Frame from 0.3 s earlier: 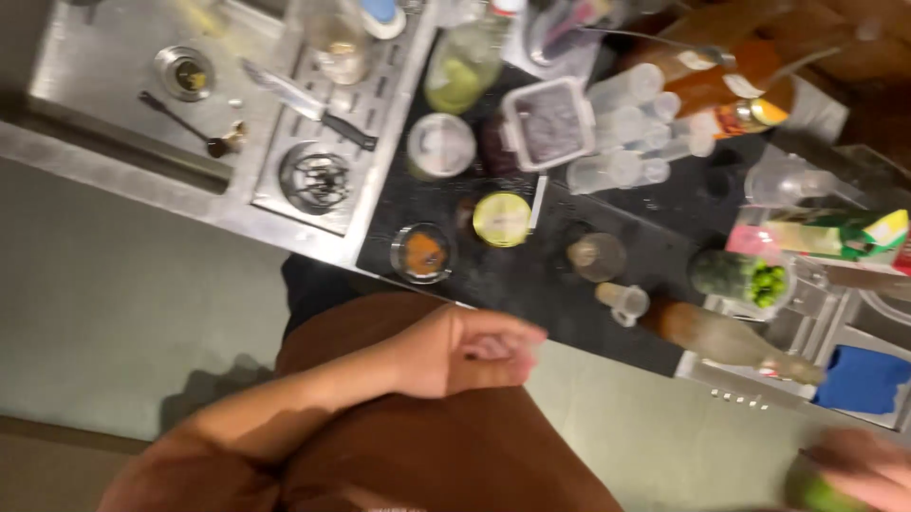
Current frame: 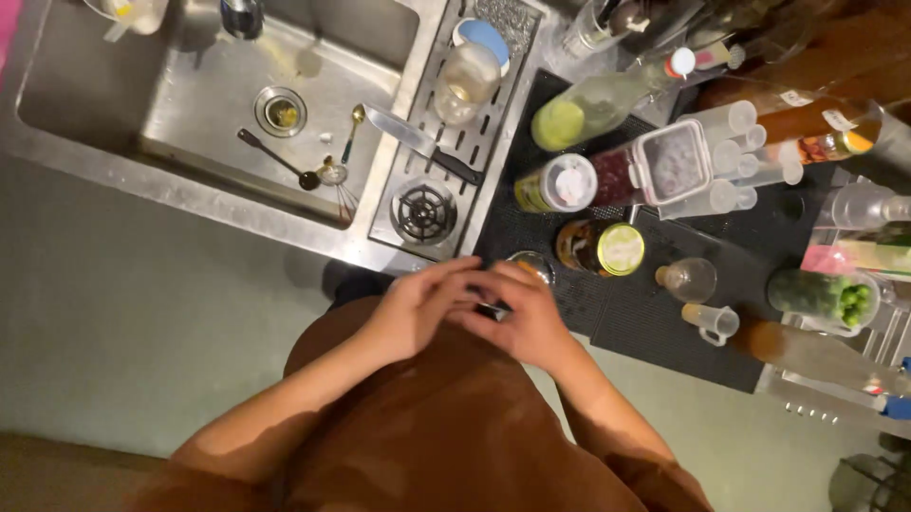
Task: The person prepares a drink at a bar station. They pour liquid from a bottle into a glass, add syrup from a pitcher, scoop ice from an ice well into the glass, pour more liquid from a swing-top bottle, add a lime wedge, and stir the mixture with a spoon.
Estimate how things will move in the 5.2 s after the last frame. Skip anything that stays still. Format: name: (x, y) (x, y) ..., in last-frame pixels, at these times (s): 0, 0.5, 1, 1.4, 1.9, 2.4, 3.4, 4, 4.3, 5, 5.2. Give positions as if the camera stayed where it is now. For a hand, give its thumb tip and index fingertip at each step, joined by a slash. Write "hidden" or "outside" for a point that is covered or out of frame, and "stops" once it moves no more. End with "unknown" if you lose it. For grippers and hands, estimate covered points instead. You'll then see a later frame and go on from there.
black-handled kitchen knife: (426, 146) (417, 141) (412, 172) (416, 159) (402, 164) (381, 158) (390, 203) (382, 207) (382, 206) (384, 205) (374, 192)
small dark green lime: hidden (267, 262) (306, 246) (338, 232) (378, 215) (371, 204) (357, 182) (360, 178) stops
left hand: (462, 281)/(478, 263) (264, 253)/(275, 237) (356, 186)/(357, 183) (365, 173)/(367, 179) (370, 210)/(396, 203) (377, 200)/(376, 193) (359, 192)/(355, 180) stops
right hand: (468, 307)/(469, 271) (447, 165)/(448, 149) (420, 217)/(424, 217) (413, 197)/(417, 208) (411, 207)/(409, 212) (402, 195)/(411, 200) (400, 236)/(410, 228) (392, 239)/(403, 233) (394, 237)/(405, 235) (392, 227)/(403, 226) (382, 218)/(392, 217)

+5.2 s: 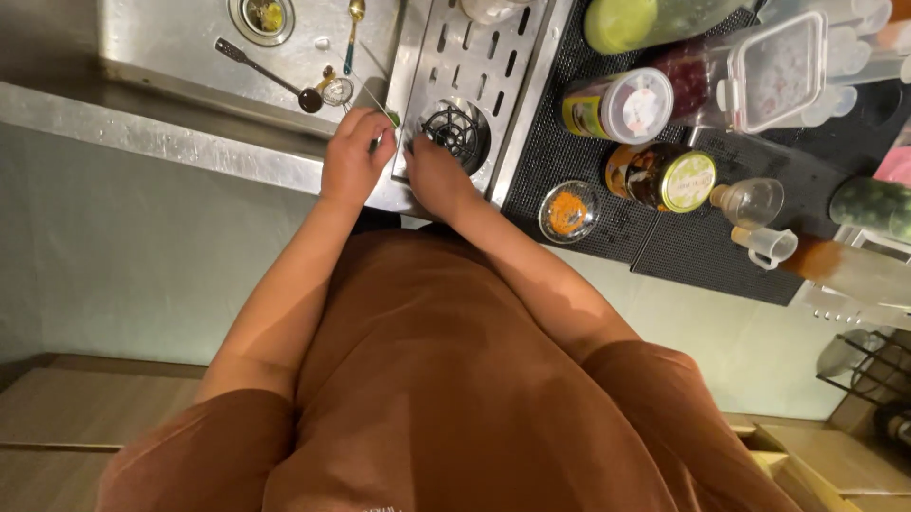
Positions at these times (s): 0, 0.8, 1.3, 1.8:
black-handled kitchen knife: (397, 128) (418, 162) (482, 101) (458, 50)
left hand: (390, 133)/(388, 123) (378, 133)/(396, 117) (392, 124)/(386, 103) (343, 130)/(342, 114)
right hand: (410, 159)/(421, 156) (438, 195)/(450, 192) (490, 146)/(507, 140) (490, 84)/(498, 56)

